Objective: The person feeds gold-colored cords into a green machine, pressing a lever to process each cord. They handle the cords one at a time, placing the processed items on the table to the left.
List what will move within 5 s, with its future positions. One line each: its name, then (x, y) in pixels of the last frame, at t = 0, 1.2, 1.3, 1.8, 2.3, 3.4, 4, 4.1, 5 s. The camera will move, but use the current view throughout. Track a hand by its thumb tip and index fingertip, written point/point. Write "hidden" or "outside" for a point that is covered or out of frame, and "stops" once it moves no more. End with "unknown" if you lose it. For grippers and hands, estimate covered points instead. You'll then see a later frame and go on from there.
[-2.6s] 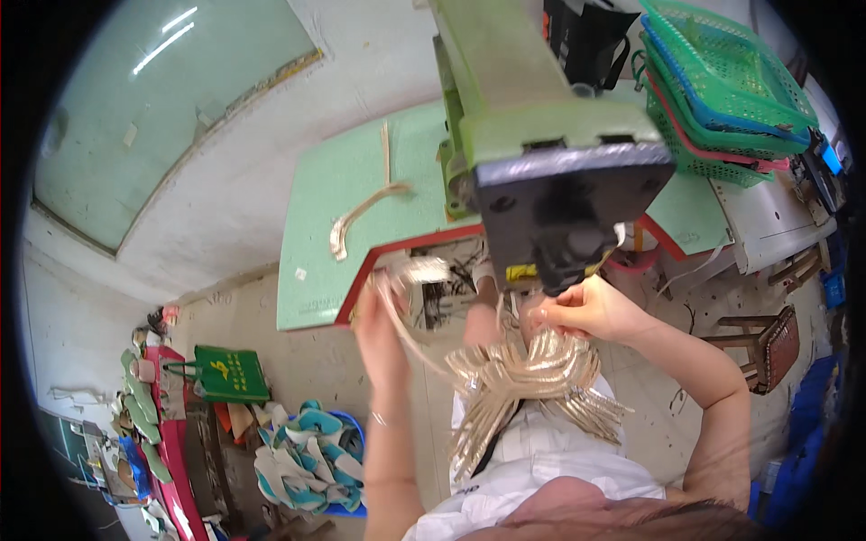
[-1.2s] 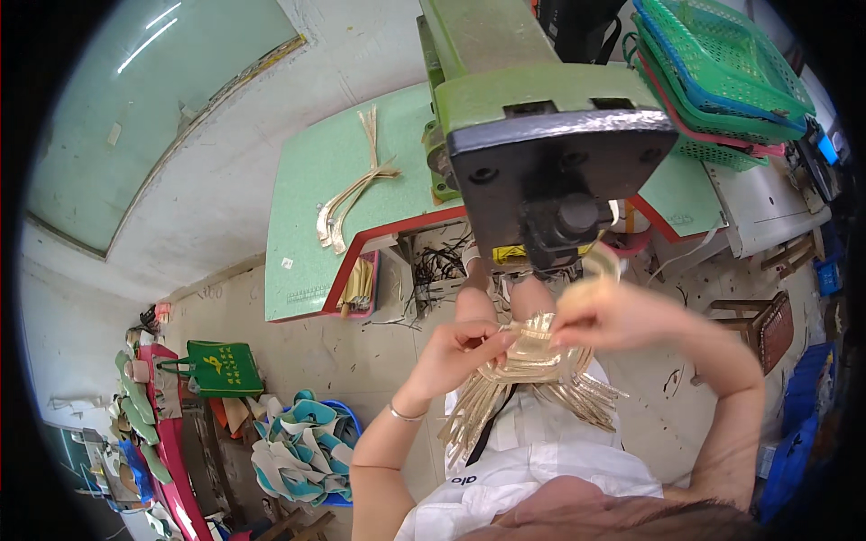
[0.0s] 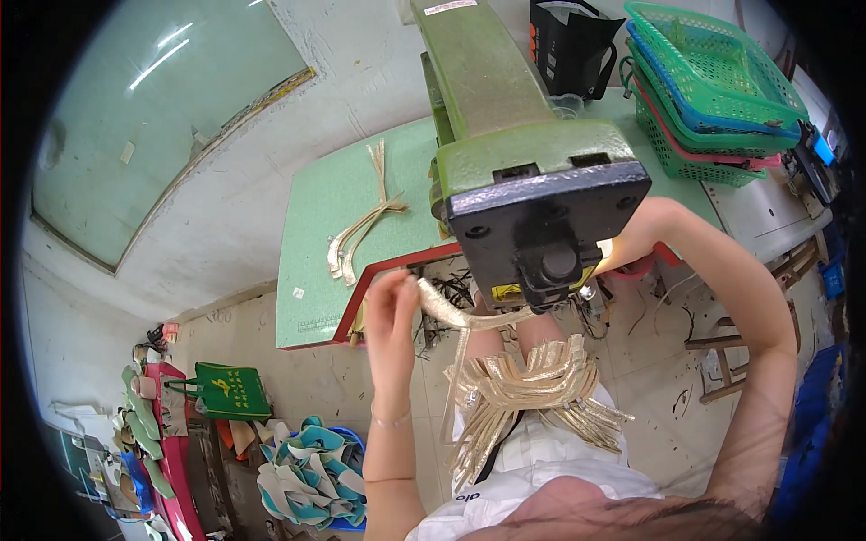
gold T-shaped strap: (471, 322) (449, 324) (496, 345) (585, 304) (550, 312) (582, 297) (521, 315) (513, 319) (530, 325)
left hand: (408, 293)/(408, 289) (502, 362)/(520, 372) (538, 378)/(550, 377) (540, 333)/(547, 337) (511, 334)/(520, 338) (508, 329)/(510, 329) (484, 339)/(492, 341) (470, 347)/(479, 349) (512, 323)/(516, 339)
right hand: (579, 287)/(566, 263) (528, 366)/(518, 341) (542, 368)/(539, 350) (603, 284)/(603, 315) (575, 309)/(571, 319) (601, 275)/(587, 307) (578, 295)/(580, 303) (569, 303)/(578, 316) (560, 316)/(560, 323)

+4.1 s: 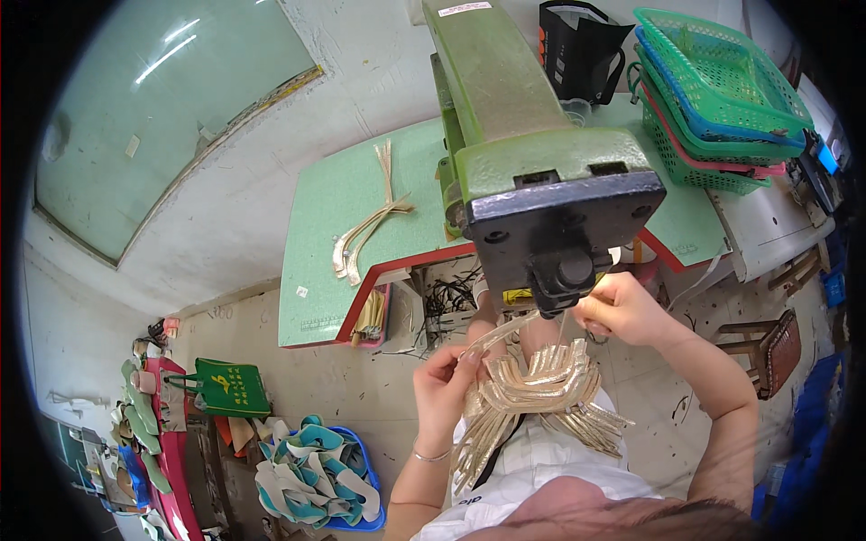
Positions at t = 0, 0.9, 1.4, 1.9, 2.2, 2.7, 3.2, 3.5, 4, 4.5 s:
gold T-shaped strap: (517, 323) (534, 330) (449, 336) (374, 221) (368, 227) hidden hidden hidden hidden hidden
gold T-shaped strap: hidden hidden hidden hidden hidden (496, 397) (563, 317) (562, 314) (486, 324) (462, 324)
left hand: (473, 351)/(482, 353) (516, 327)/(519, 343) (435, 339)/(453, 344) (374, 216)/(353, 207) (486, 361)/(478, 344) (481, 401)/(480, 396) (528, 337)/(533, 335) (520, 329)/(526, 335) (432, 302)/(434, 307) (533, 386)/(533, 366)
right hand: (573, 308)/(581, 321) (564, 322)/(563, 328) (530, 332)/(533, 351) (522, 416)/(522, 398) (522, 399)/(528, 385) (512, 416)/(514, 402) (586, 313)/(592, 300) (579, 300)/(578, 279) (580, 295)/(575, 273) (571, 307)/(544, 282)

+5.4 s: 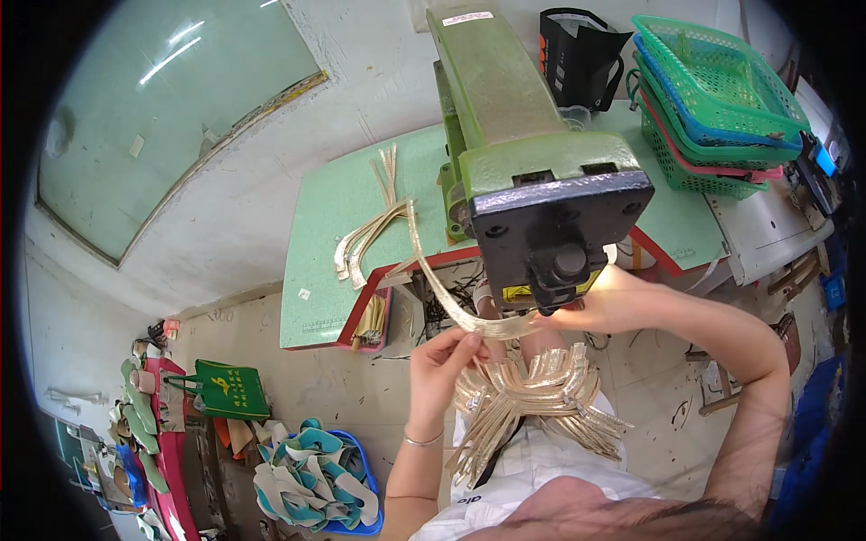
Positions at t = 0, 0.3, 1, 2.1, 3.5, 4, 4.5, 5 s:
gold T-shaped strap: (467, 319) (504, 348) (574, 312) (562, 311) (507, 326) (528, 327) (495, 340) (564, 332)
left hand: (474, 337)/(485, 345) (519, 383)/(530, 384) (537, 327)/(543, 333) (515, 333)/(516, 342) (444, 363)/(457, 370) (508, 330)/(504, 327) (469, 357)/(478, 361) (528, 374)/(535, 364)
right hand: (549, 327)/(547, 304) (538, 379)/(525, 353) (601, 311)/(599, 332) (567, 302)/(561, 259) (553, 320)/(547, 330) (535, 317)/(555, 326) (535, 329)/(537, 342) (599, 324)/(590, 324)

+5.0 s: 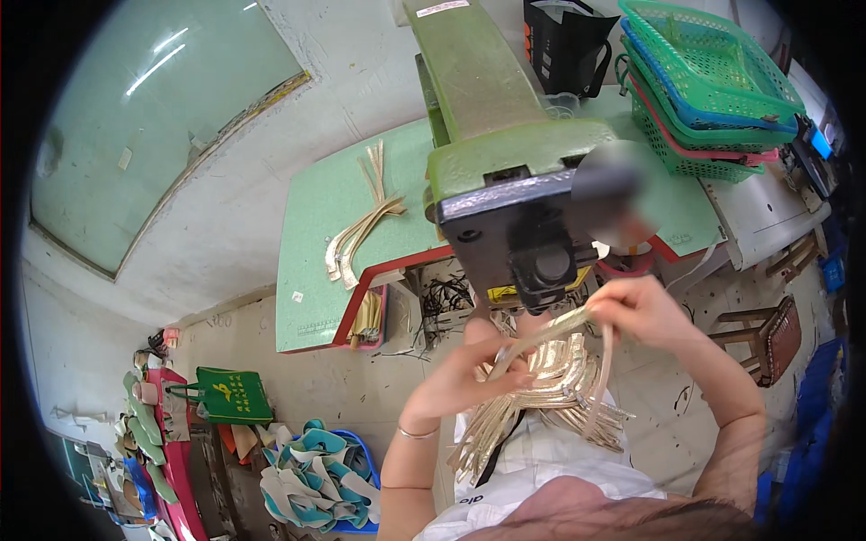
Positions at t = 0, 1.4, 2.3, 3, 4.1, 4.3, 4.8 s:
gold T-shaped strap: (558, 326) (506, 319) (310, 198) (353, 240) hidden hidden hidden
gold T-shaped strap: hidden hidden hidden hidden (556, 306) (547, 308) (505, 320)
left hand: (523, 371)/(530, 360) (510, 324)/(516, 335) (296, 259)/(307, 255) (476, 365)/(470, 351) (523, 323)/(537, 338) (506, 327)/(521, 340) (446, 308)/(461, 317)
right hand: (594, 316)/(585, 317) (542, 316)/(547, 319) (782, 433)/(697, 465) (771, 477)/(702, 479) (570, 290)/(570, 274) (564, 288)/(565, 274) (562, 287)/(557, 267)

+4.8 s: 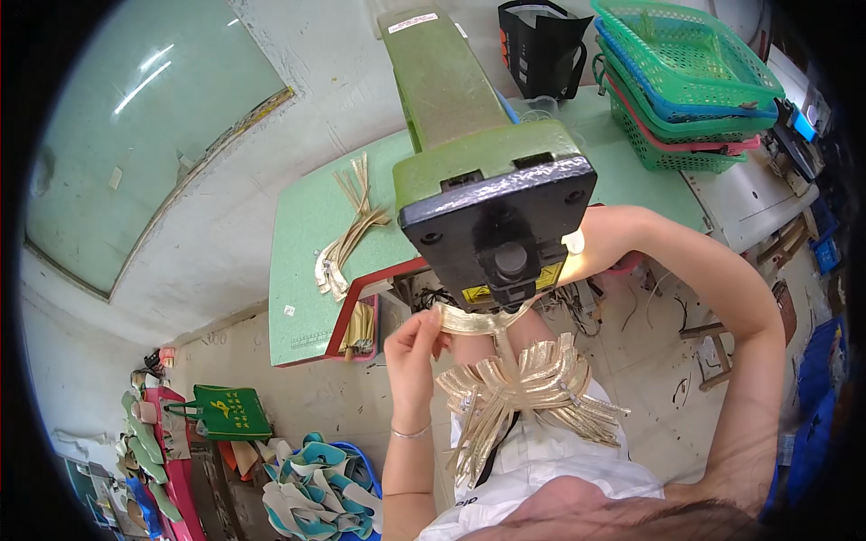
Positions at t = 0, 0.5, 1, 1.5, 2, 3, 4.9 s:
gold T-shaped strap: (490, 322) (459, 329) (442, 317) (459, 337) (544, 318) (492, 325) (482, 324)
left hand: (432, 314)/(447, 322) (396, 367)/(387, 349) (517, 322)/(532, 320) (446, 354)/(465, 368) (515, 339)/(525, 345) (476, 331)/(484, 332) (448, 343)/(446, 338)
right hand: (544, 286)/(537, 268) (546, 288)/(535, 271) (524, 315)/(499, 283) (516, 355)/(514, 344) (559, 299)/(586, 339) (517, 317)/(517, 297) (517, 317)/(520, 313)

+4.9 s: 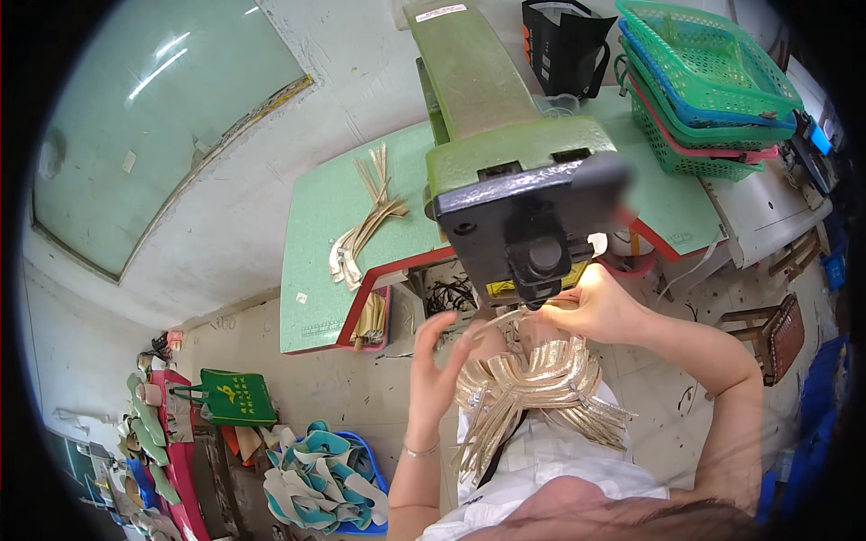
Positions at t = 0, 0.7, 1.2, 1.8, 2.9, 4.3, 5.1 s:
gold T-shaped strap: (503, 318) (497, 330) (366, 214) (362, 231) hidden hidden hidden
gold T-shaped strap: hidden hidden hidden (507, 377) (496, 320) (483, 335) (570, 301)
left hand: (465, 336)/(463, 331) (471, 347)/(481, 356) (351, 205)/(343, 208) (503, 377)/(497, 374) (445, 305)/(458, 319) (461, 344)/(480, 358) (536, 316)/(543, 341)
right hand: (537, 313)/(540, 310) (534, 321)/(535, 334) (524, 397)/(526, 382) (523, 390)/(525, 381) (568, 289)/(560, 266) (539, 356)/(527, 322) (599, 285)/(605, 321)

